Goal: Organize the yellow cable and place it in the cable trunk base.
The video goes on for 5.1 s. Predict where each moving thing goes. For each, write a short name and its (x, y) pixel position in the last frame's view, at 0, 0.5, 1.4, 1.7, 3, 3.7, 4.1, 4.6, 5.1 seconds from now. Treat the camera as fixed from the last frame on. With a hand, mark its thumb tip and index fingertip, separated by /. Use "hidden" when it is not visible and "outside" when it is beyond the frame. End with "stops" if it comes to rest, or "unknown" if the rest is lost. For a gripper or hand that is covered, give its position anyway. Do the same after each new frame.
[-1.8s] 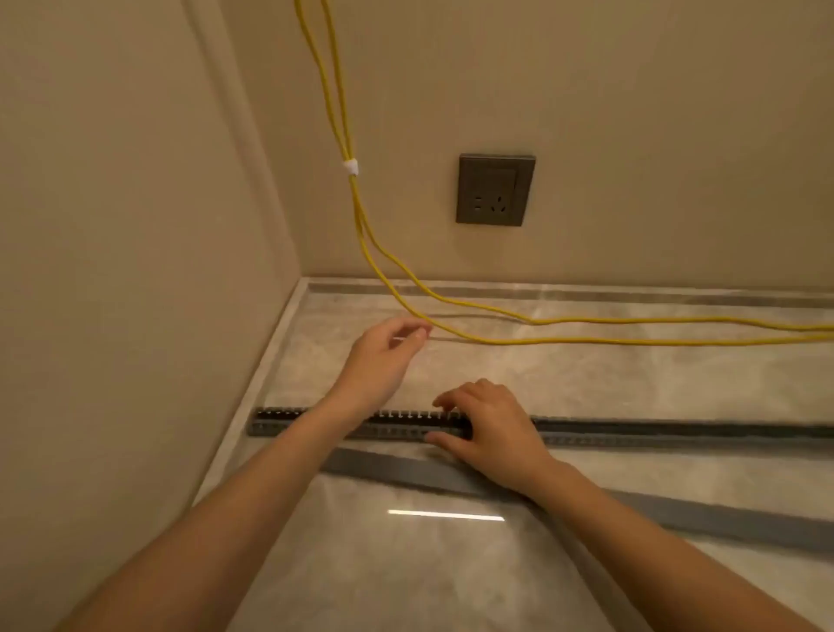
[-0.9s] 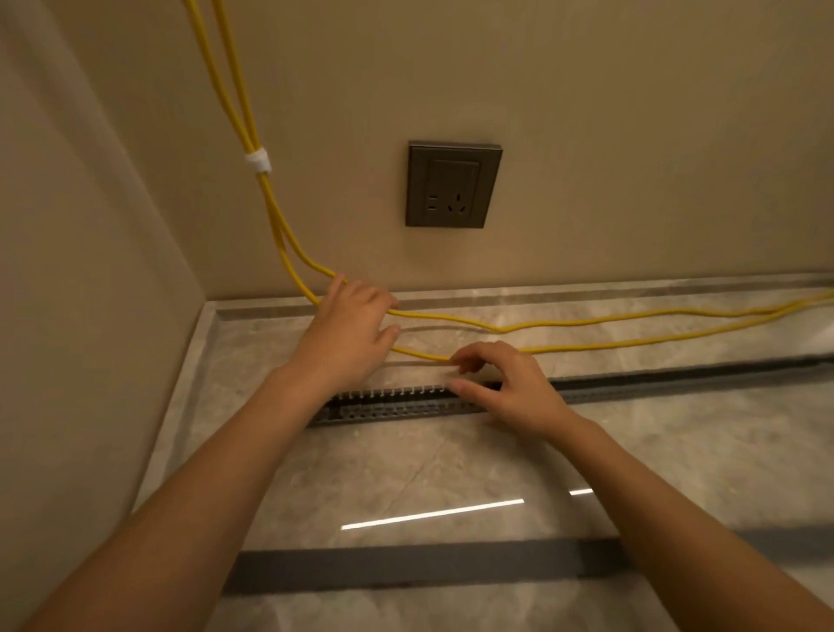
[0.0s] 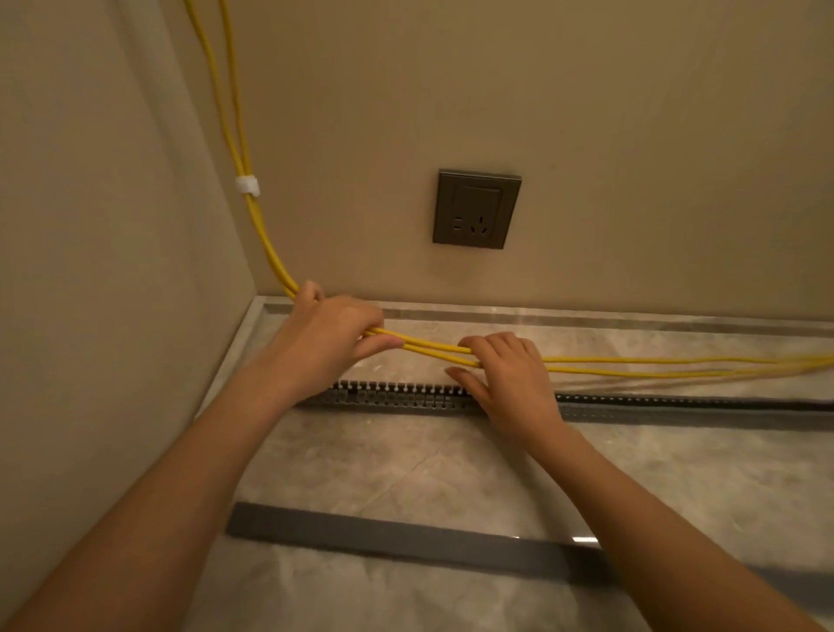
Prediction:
yellow cable: (417, 345) (376, 306) (342, 375) (325, 375) (327, 399) (326, 412) (370, 415) (421, 406) (444, 398)
left hand: (404, 335)/(375, 340) (287, 286)/(269, 308) (261, 383)/(240, 380) (231, 387)/(212, 384) (260, 405)/(260, 404) (252, 428)/(256, 426) (350, 410)/(344, 357) (419, 406)/(400, 368) (428, 405)/(407, 368)
right hand: (451, 366)/(464, 349) (478, 332)/(490, 330) (418, 379)/(417, 365) (382, 373)/(382, 360) (391, 434)/(382, 389) (392, 435)/(377, 406) (399, 439)/(388, 396) (439, 426)/(431, 401) (529, 412)/(534, 392)

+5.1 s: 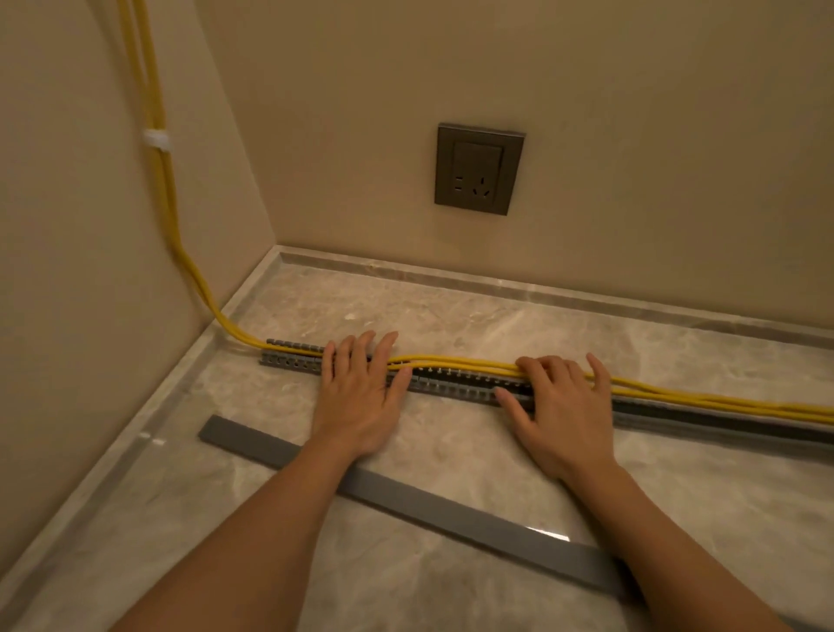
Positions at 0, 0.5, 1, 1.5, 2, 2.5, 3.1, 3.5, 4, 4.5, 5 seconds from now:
yellow cable: (424, 361) (429, 370) (430, 376) (495, 389) (569, 397) (587, 396) (601, 399) (597, 399) (649, 409) (718, 424) (741, 425)
left hand: (402, 364)/(392, 326) (414, 373)/(390, 332) (415, 372)/(389, 334) (482, 358)/(465, 334) (549, 375)/(521, 356) (544, 375)/(519, 355) (553, 375)/(522, 353) (544, 376)/(520, 352) (640, 403)/(625, 359) (687, 402)/(652, 369) (687, 402)/(646, 376)
right hand: (502, 386)/(520, 370) (501, 394)/(507, 366) (486, 409)/(481, 364) (531, 394)/(516, 368) (616, 389)/(596, 383) (689, 407)/(687, 406) (686, 425)/(671, 395) (686, 425)/(663, 399) (670, 459)/(660, 388) (761, 451)/(743, 408) outside

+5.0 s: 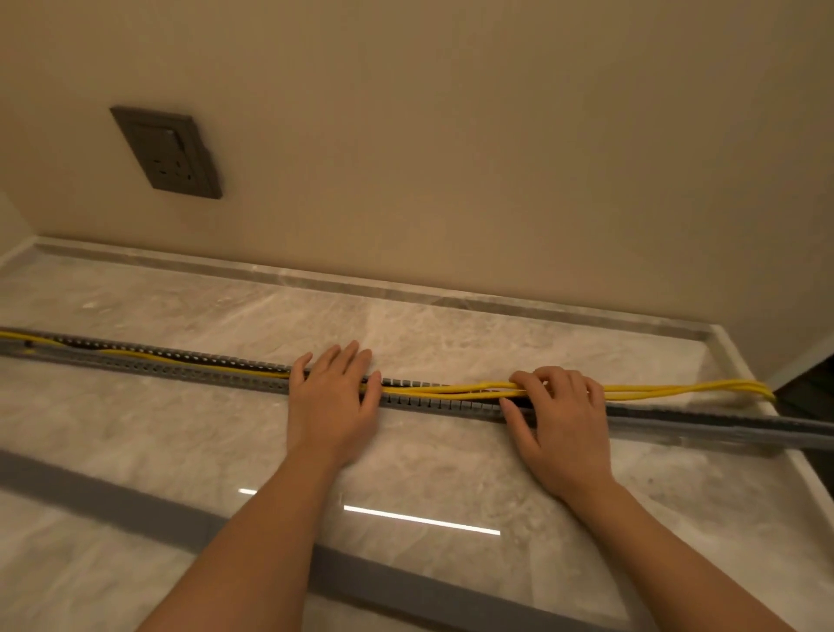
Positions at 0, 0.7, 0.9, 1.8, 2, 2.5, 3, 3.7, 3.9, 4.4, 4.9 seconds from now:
yellow cable: (424, 391) (420, 399) (418, 392) (521, 396) (504, 401) (502, 406) (524, 401) (534, 401) stops
left hand: (372, 372)/(367, 351) (372, 371)/(368, 350) (377, 371)/(363, 342) (585, 386)/(561, 356) (595, 392)/(559, 369) (593, 393)/(560, 382) (600, 396)/(566, 382) (594, 395)/(561, 386) stops
right hand: (509, 397)/(518, 383) (498, 423)/(490, 390) (499, 428)/(491, 389) (793, 334)/(703, 362) outside/(783, 359) (786, 391)/(722, 428) outside outside outside (768, 459)/(747, 386) (748, 471)/(728, 396)

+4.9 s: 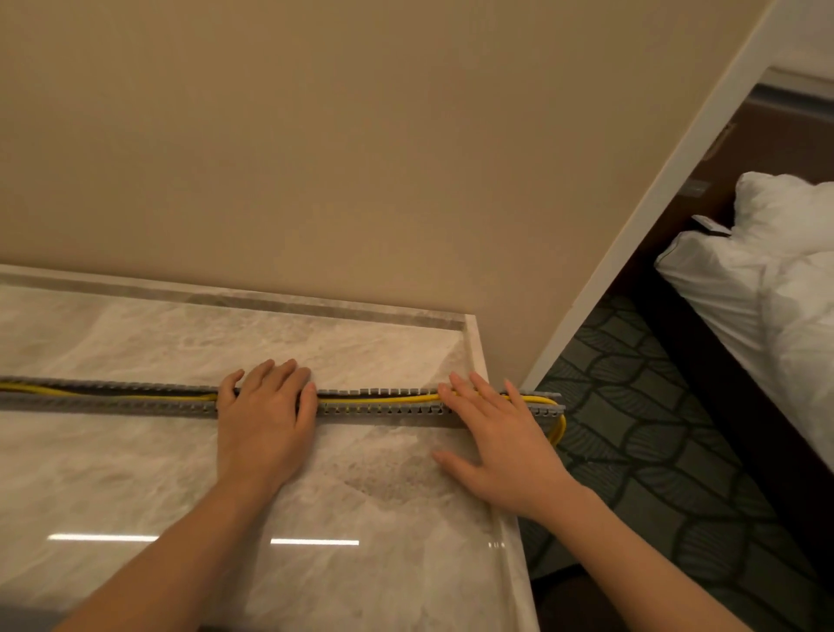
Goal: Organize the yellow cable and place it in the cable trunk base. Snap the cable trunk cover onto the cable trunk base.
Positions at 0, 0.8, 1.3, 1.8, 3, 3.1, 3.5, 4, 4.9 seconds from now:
yellow cable: (345, 401) (348, 396) (324, 380) outside stops
left hand: (307, 387)/(306, 383) (305, 383)/(305, 382) (287, 415)/(291, 371) outside outside outside outside outside outside
right hand: (432, 446)/(436, 377) (477, 434)/(506, 370) (393, 443)/(422, 376) outside outside outside outside outside outside

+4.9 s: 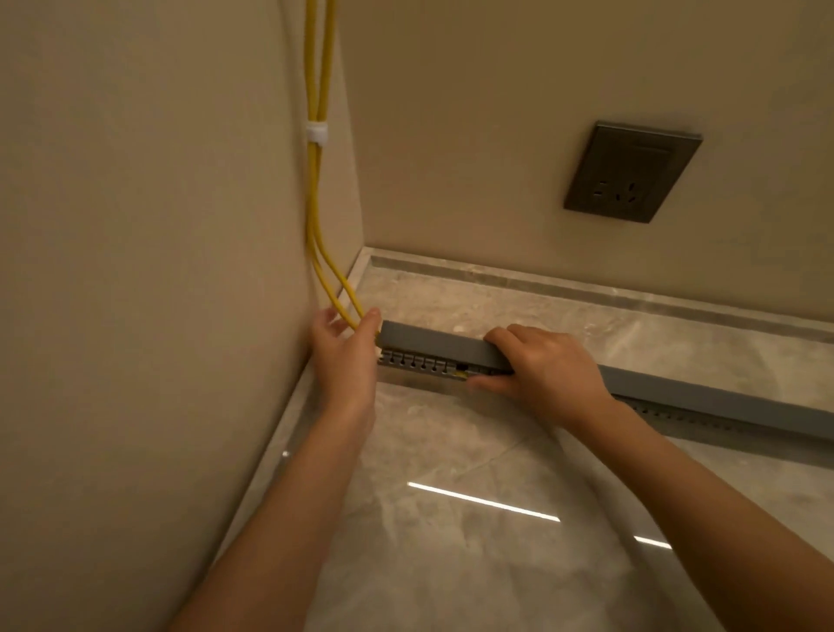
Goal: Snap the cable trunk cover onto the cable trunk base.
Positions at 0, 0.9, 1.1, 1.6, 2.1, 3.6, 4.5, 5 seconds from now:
slotted gray cable trunk base: (645, 413) (656, 412) (636, 405) (641, 393) (670, 396) (651, 406) (697, 414) (700, 416)
flat gray cable trunk cover: (639, 387) (637, 382) (628, 380) (628, 359) (645, 375) (641, 391) stops
left hand: (376, 309)/(352, 306) (400, 319)/(409, 305) (401, 319)/(409, 304) (396, 312)/(416, 314) (388, 309)/(408, 302) (398, 325)/(408, 349) (393, 333)/(408, 381) (394, 335)/(411, 386)
right hand: (472, 377)/(495, 349) (461, 365)/(464, 327) (433, 354)/(441, 327) (421, 323)/(443, 309) (421, 328)/(422, 324) (431, 323)/(437, 349) (408, 331)/(425, 371) (427, 358)/(422, 355)

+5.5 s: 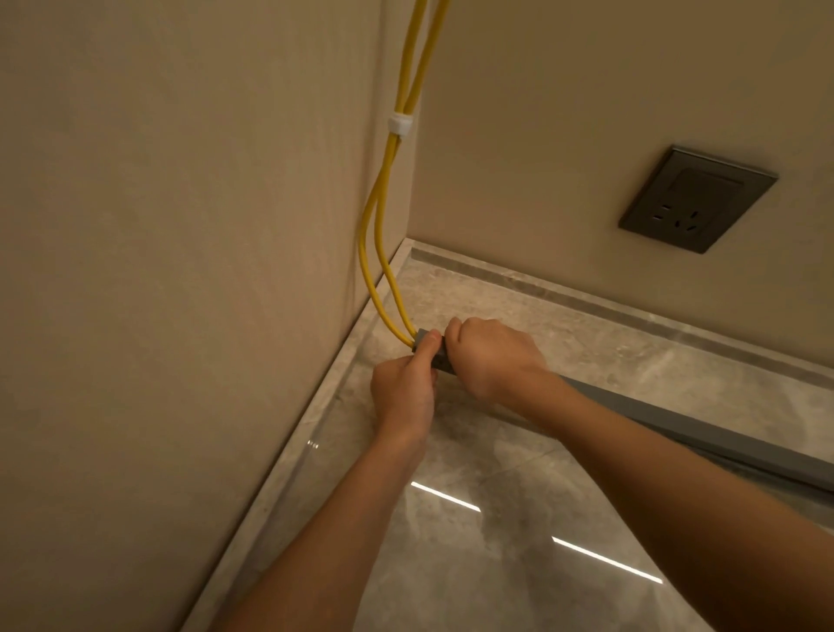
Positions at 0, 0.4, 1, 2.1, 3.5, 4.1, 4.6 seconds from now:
slotted gray cable trunk base: (691, 451) (682, 446) (699, 461) (716, 465) (758, 473) (792, 487) (810, 493)
flat gray cable trunk cover: (671, 424) (669, 425) (700, 439) (717, 441) (762, 454) (794, 469) (810, 474)
left hand: (438, 332)/(444, 386) (428, 326)/(444, 373) (409, 325)/(430, 362) (496, 394)/(520, 373) (569, 391)/(575, 373) (565, 399)/(563, 376) (567, 407)/(566, 380)
right hand: (448, 345)/(455, 341) (439, 340)/(443, 351) (565, 409)/(575, 378) (560, 406)/(573, 381) (578, 410)/(593, 396) (630, 435)/(635, 407) (637, 438)/(649, 417)

